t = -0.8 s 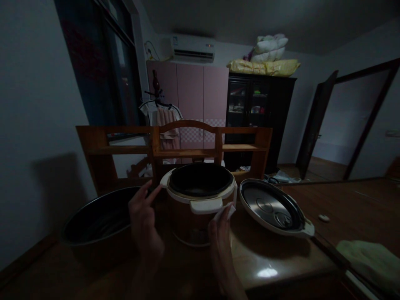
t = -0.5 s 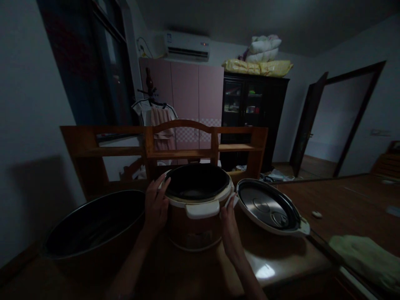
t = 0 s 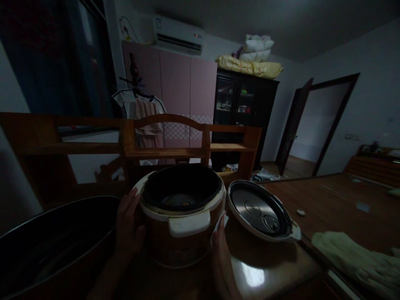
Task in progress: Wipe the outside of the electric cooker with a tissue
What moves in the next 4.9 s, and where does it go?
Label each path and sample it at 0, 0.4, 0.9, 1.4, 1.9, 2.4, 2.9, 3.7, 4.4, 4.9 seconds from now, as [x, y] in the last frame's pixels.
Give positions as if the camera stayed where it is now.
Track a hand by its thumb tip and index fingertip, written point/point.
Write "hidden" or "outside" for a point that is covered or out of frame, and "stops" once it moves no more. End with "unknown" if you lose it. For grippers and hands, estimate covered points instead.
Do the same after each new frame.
white tissue: [221, 223] [223, 210] [228, 206] [229, 202] [230, 208] [226, 210] [229, 208] [228, 206] stops
right hand: [217, 230]/[224, 213] [222, 214]/[227, 199] [234, 203]/[230, 191] [225, 204]/[223, 201] [231, 206]/[227, 200] [225, 216]/[220, 207] [233, 210]/[233, 195] [222, 214]/[225, 196] [221, 215]/[226, 197] [220, 219]/[223, 204]

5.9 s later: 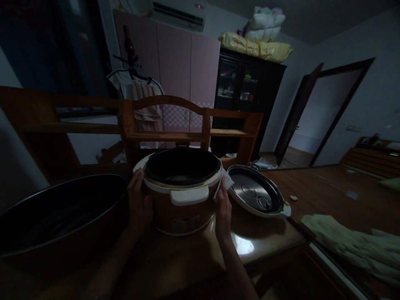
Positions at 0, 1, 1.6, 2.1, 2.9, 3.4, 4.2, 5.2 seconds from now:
white tissue: [225, 183] [224, 191] [220, 195] [224, 185] [217, 201] [213, 206] [212, 206] [223, 184]
right hand: [222, 190]/[225, 177] [223, 197]/[223, 184] [214, 204]/[222, 190] [220, 192]/[224, 179] [203, 211]/[217, 196] [197, 219]/[212, 202] [196, 218]/[213, 201] [213, 193]/[223, 178]

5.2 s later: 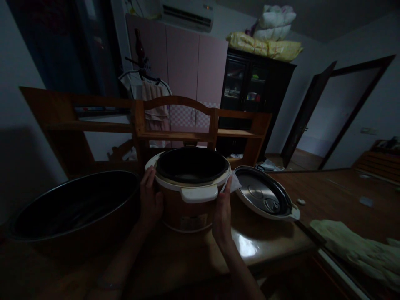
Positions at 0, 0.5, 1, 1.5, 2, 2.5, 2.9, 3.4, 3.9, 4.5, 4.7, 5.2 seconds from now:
white tissue: [232, 183] [231, 193] [225, 207] [233, 183] [230, 188] [226, 196] [232, 183] [225, 199] [202, 215] [166, 209] [167, 214] [177, 235]
left hand: [162, 193]/[154, 171] [162, 193]/[154, 171] [162, 193]/[155, 171] [163, 193]/[155, 171] [163, 194]/[154, 171] [163, 194]/[154, 171] [162, 194]/[155, 171] [163, 194]/[155, 171] [162, 194]/[154, 171] [162, 192]/[154, 172] [161, 194]/[153, 172] [153, 197]/[155, 172]
right hand: [222, 192]/[231, 178] [226, 199]/[230, 187] [226, 208]/[228, 196] [229, 189]/[233, 175] [225, 196]/[231, 181] [220, 204]/[228, 188] [230, 188]/[232, 175] [211, 209]/[224, 192] [186, 230]/[199, 206] [160, 239]/[161, 217] [162, 244]/[161, 220] [182, 259]/[176, 239]

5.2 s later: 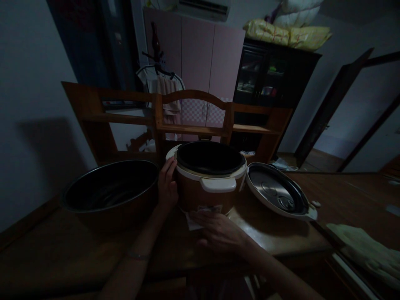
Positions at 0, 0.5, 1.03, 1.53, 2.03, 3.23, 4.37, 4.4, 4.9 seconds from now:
white tissue: [194, 221] [211, 201] [218, 215] [235, 206] [246, 187] [231, 210] [212, 213] [212, 213] [212, 218]
right hand: [199, 243]/[194, 224] [211, 218]/[208, 214] [221, 231]/[216, 227] [233, 221]/[228, 202] [243, 193]/[245, 179] [232, 211]/[230, 197] [195, 232]/[209, 208] [195, 232]/[209, 209] [193, 237]/[212, 213]

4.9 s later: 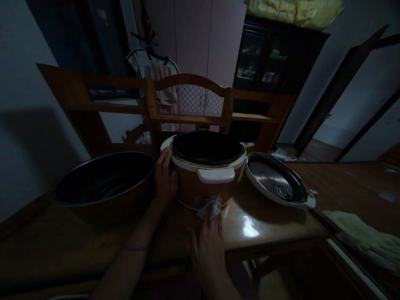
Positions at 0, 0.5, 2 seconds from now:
white tissue: [211, 208] [239, 193] [248, 188]
right hand: [191, 227]/[211, 204] [242, 192]/[234, 184] [242, 192]/[252, 183]

